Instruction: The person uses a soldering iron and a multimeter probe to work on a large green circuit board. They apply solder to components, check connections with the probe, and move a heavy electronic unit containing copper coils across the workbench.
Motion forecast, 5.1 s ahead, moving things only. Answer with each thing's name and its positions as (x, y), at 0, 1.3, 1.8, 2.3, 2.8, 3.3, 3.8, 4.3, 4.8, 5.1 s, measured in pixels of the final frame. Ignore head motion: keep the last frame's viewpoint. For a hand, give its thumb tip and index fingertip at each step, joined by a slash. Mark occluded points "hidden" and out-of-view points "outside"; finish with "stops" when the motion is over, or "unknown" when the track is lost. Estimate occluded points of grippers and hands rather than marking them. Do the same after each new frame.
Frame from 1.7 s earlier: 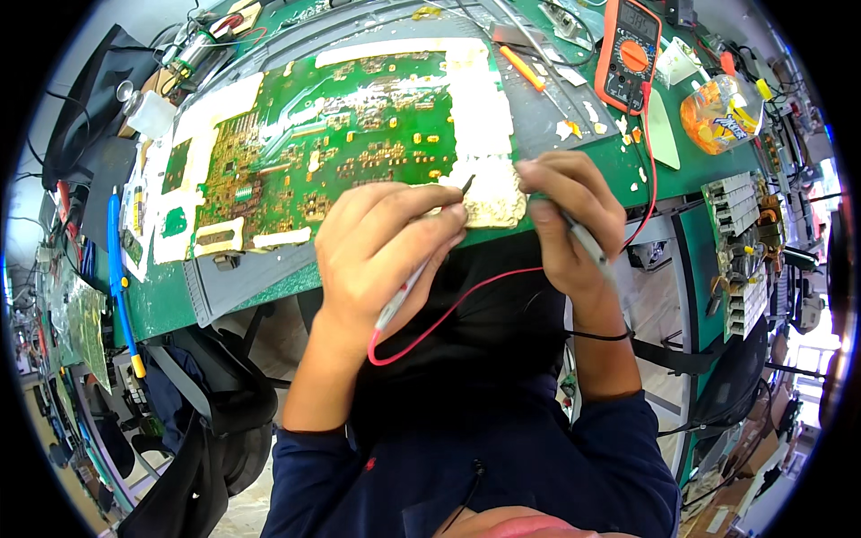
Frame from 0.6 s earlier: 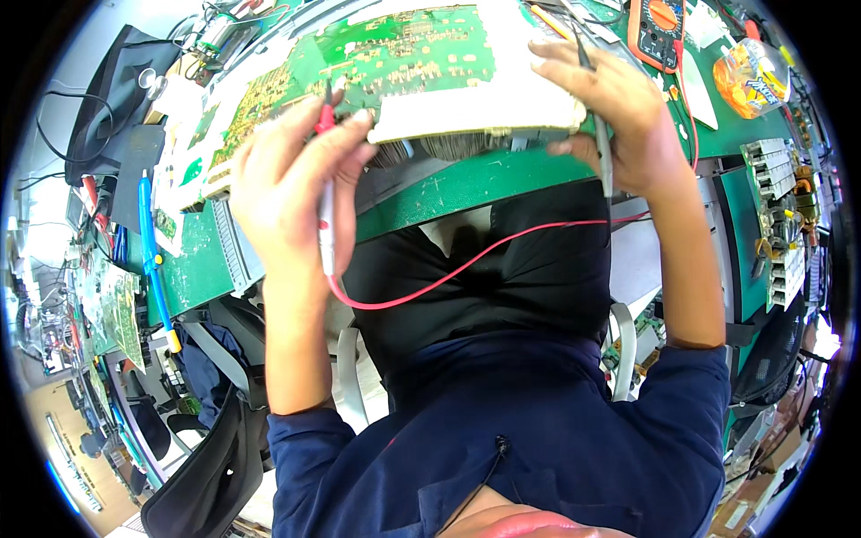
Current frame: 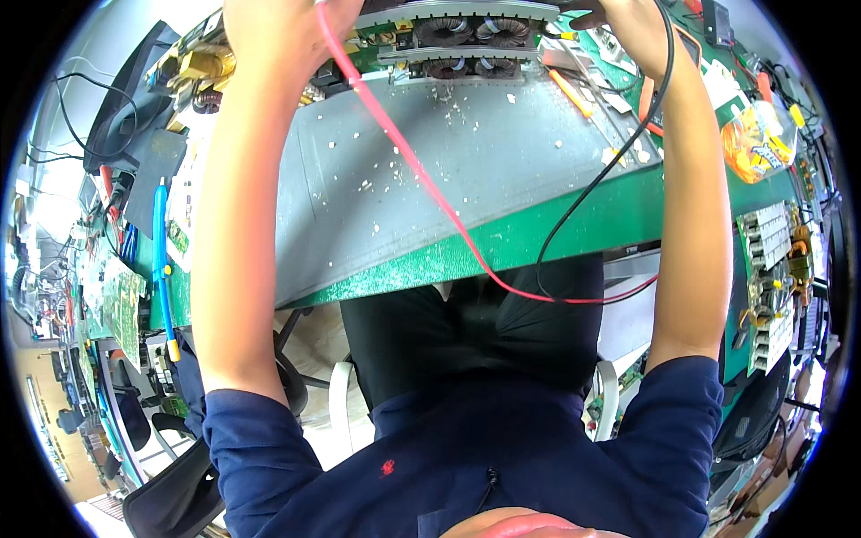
large green circuit board with copper coils: (390, 40) (413, 14) (413, 7) (396, 21) (409, 23) (408, 26) stops
red multimeter probe: (319, 4) outside outside outside outside outside hidden hidden hidden hidden
black multimeter probe: hidden (585, 28) (580, 28) (582, 61) (578, 60) (606, 60) (604, 52) (613, 59) (605, 55) (602, 54)
right hand: outside outside outside (528, 26)/(554, 10) (518, 33)/(549, 3) (567, 19)/(584, 2) (553, 17)/outside (565, 25)/(581, 4) (556, 33)/(575, 8) (561, 21)/(569, 2)

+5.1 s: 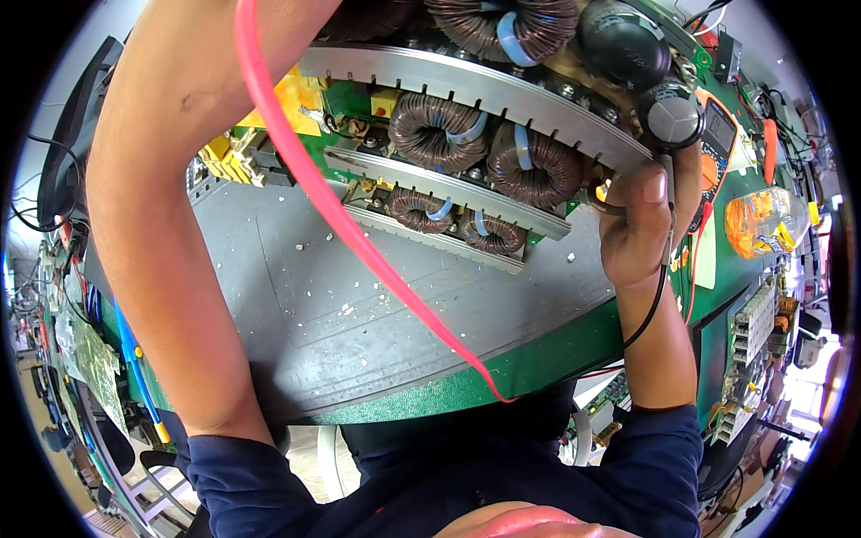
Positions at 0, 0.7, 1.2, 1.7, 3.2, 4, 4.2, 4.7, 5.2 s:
large green circuit board with copper coils: (397, 121) (401, 120) (395, 123) (396, 158) (361, 136) (367, 124) (359, 106) (359, 90) (373, 70)
red multimeter probe: hidden hidden outside outside hidden (267, 21) outside hidden hidden
black multimeter probe: (669, 202) (663, 198) (654, 196) (642, 270) (660, 207) (643, 168) (632, 156) (634, 118) (622, 112)
left hand: outside outside outside outside (491, 75)/outside (473, 80)/outside (408, 50)/outside outside outside
right hand: (641, 157)/(634, 87) (604, 161)/(629, 85) (545, 183)/(619, 76) (522, 256)/(611, 107) (559, 164)/(633, 82) (568, 124)/(619, 53) (556, 115)/(614, 46) (599, 82)/(596, 39) (581, 69)/(582, 43)

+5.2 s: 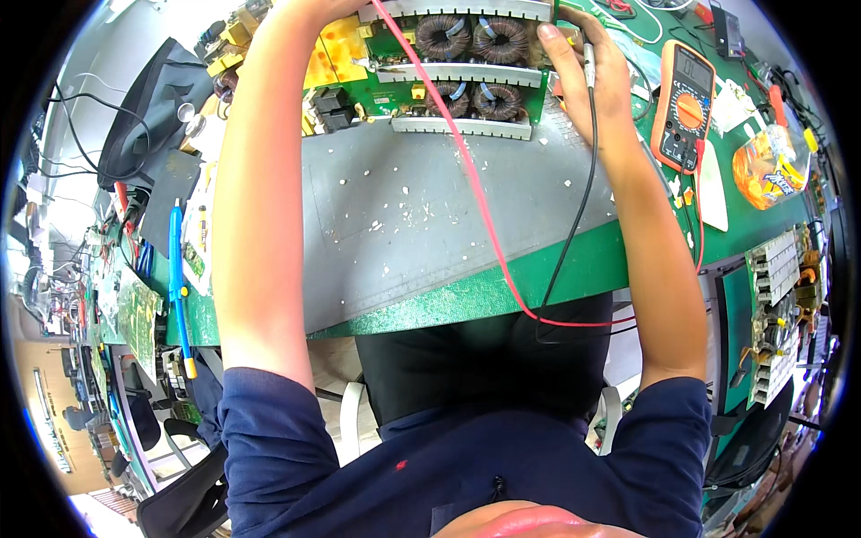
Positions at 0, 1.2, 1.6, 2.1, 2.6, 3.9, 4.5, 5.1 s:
large green circuit board with copper coils: (397, 51) (396, 65) (407, 63) (401, 76) (391, 82) (328, 178) (378, 214) (401, 216)
red multimeter probe: hidden hidden hidden hidden hidden (371, 256) (390, 309) (408, 391)
black multimeter probe: (588, 61) (597, 75) (595, 75) (579, 70) (613, 51) (606, 245) (630, 292) (546, 372)
right hand: (542, 31)/(548, 16) (540, 73)/(554, 37) (536, 86)/(544, 39) (525, 87)/(525, 37) (649, 49)/(596, 10) (536, 246)/(563, 172) (571, 302)/(597, 235) (536, 357)/(526, 274)

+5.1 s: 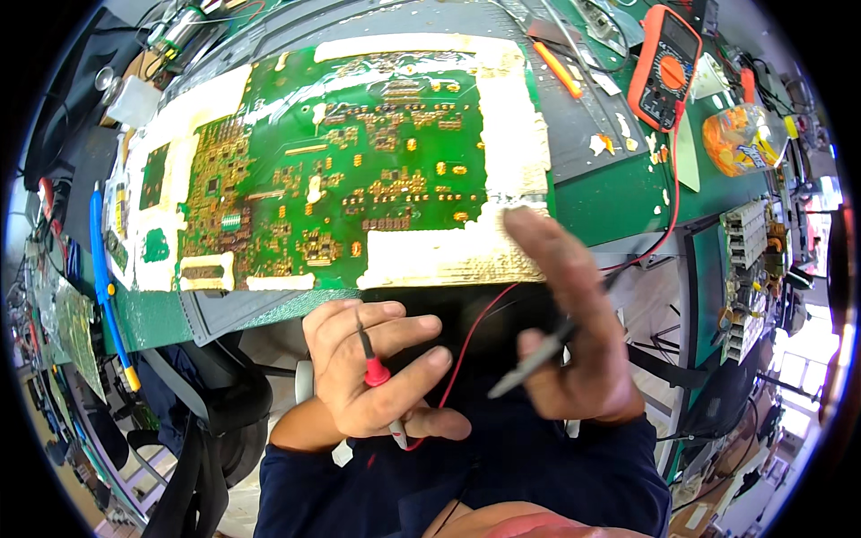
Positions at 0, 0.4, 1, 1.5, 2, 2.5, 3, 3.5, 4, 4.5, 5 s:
red multimeter probe: (381, 383) (321, 371) (295, 267) (296, 274) (283, 279) (285, 277) (285, 278) (282, 277) (289, 275) (289, 272) (296, 273)
black multimeter probe: (552, 347) (357, 294) (334, 160) (346, 166) (315, 191) (301, 195) (301, 194) (302, 194) (320, 185) (336, 175) (352, 166)
silver craft knife: (568, 36) (568, 36) (556, 24) (630, 56) (604, 95) (614, 103) (613, 105) (611, 105) (605, 108) (606, 94) (591, 152)
left hand: (482, 433)/(449, 356) (364, 334)/(343, 312) (350, 228)/(327, 221) (355, 241)/(329, 229) (342, 260)/(311, 244) (345, 269)/(312, 240) (344, 267)/(313, 242) (346, 270)/(312, 241) (345, 259)/(315, 237) (353, 248)/(322, 233) (359, 242)/(329, 224)
right hand: (526, 326)/(535, 231) (416, 341)/(356, 335) (567, 40)/(576, 25) (628, 48)/(613, 31) (627, 81)/(600, 79) (636, 90)/(618, 96) (635, 88)/(615, 96) (635, 87)/(619, 97) (624, 87)/(608, 101) (615, 78)/(619, 57) (592, 132)/(598, 121)

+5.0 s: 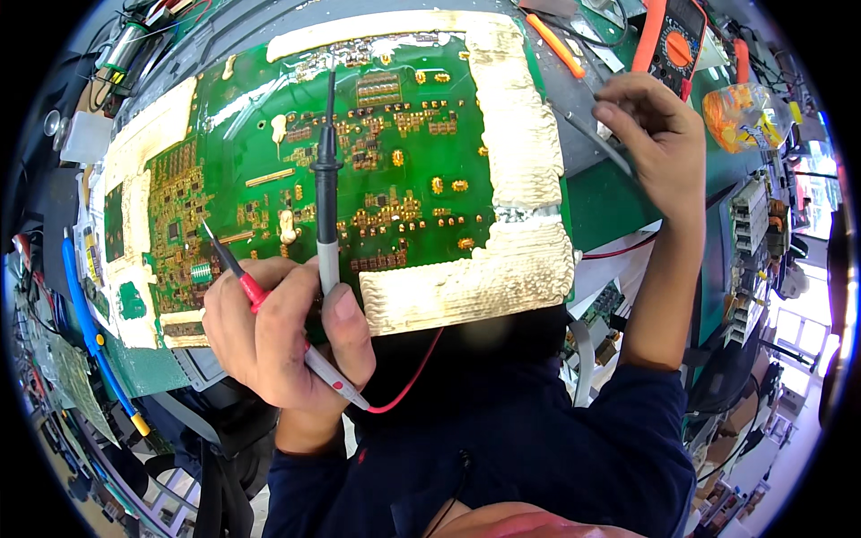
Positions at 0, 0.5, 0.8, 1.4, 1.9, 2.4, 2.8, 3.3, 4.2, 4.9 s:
black multimeter probe: (327, 188) (314, 195) (315, 191) (320, 187) (322, 188) (324, 188) (337, 185) (330, 185) (345, 176) (348, 174)
silver craft knife: (596, 139) (582, 183) (596, 137) (591, 120) (599, 111) (593, 108) (576, 104) (561, 107) (550, 97) (585, 91)
left hand: (347, 281)/(310, 260) (347, 282)/(306, 266) (343, 280)/(303, 265) (344, 279)/(304, 261) (345, 279)/(305, 258) (345, 276)/(309, 252) (345, 275)/(313, 248) (336, 273)/(306, 249) (340, 265)/(314, 248) (346, 266)/(321, 246)
right hand: (596, 114)/(602, 102) (578, 169)/(602, 151) (601, 147)/(608, 141) (611, 132)/(602, 113) (617, 119)/(608, 103) (613, 115)/(599, 98) (591, 114)/(589, 100) (573, 118)/(576, 112) (559, 104)/(553, 87) (588, 105)/(586, 90)

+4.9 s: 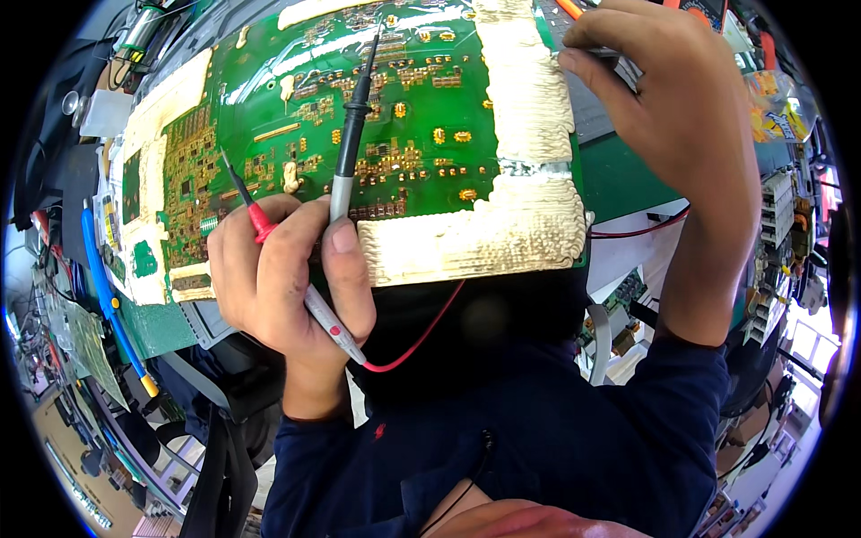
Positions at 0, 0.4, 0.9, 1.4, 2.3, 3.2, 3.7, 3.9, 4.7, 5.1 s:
red multimeter probe: (291, 264) (300, 262) (305, 259) (298, 258) (304, 257) (302, 256) (294, 258) (292, 260) (308, 258) (295, 255)
black multimeter probe: (354, 128) (363, 130) (369, 130) (362, 126) (369, 127) (366, 125) (358, 127) (353, 127) (373, 126) (357, 122)
silver craft knife: (599, 54) (607, 61) (613, 63) (613, 63) (605, 58) (607, 62) (569, 54) (552, 52) (559, 51) hidden
right hand: (603, 67)/(599, 53) (573, 67)/(570, 54) (579, 59)/(579, 47) (567, 61)/(566, 45) (578, 53)/(571, 37) (579, 60)/(561, 41) (582, 51)/(572, 37) (573, 55)/(563, 37) (580, 44)/(565, 29) (600, 56)/(586, 45)

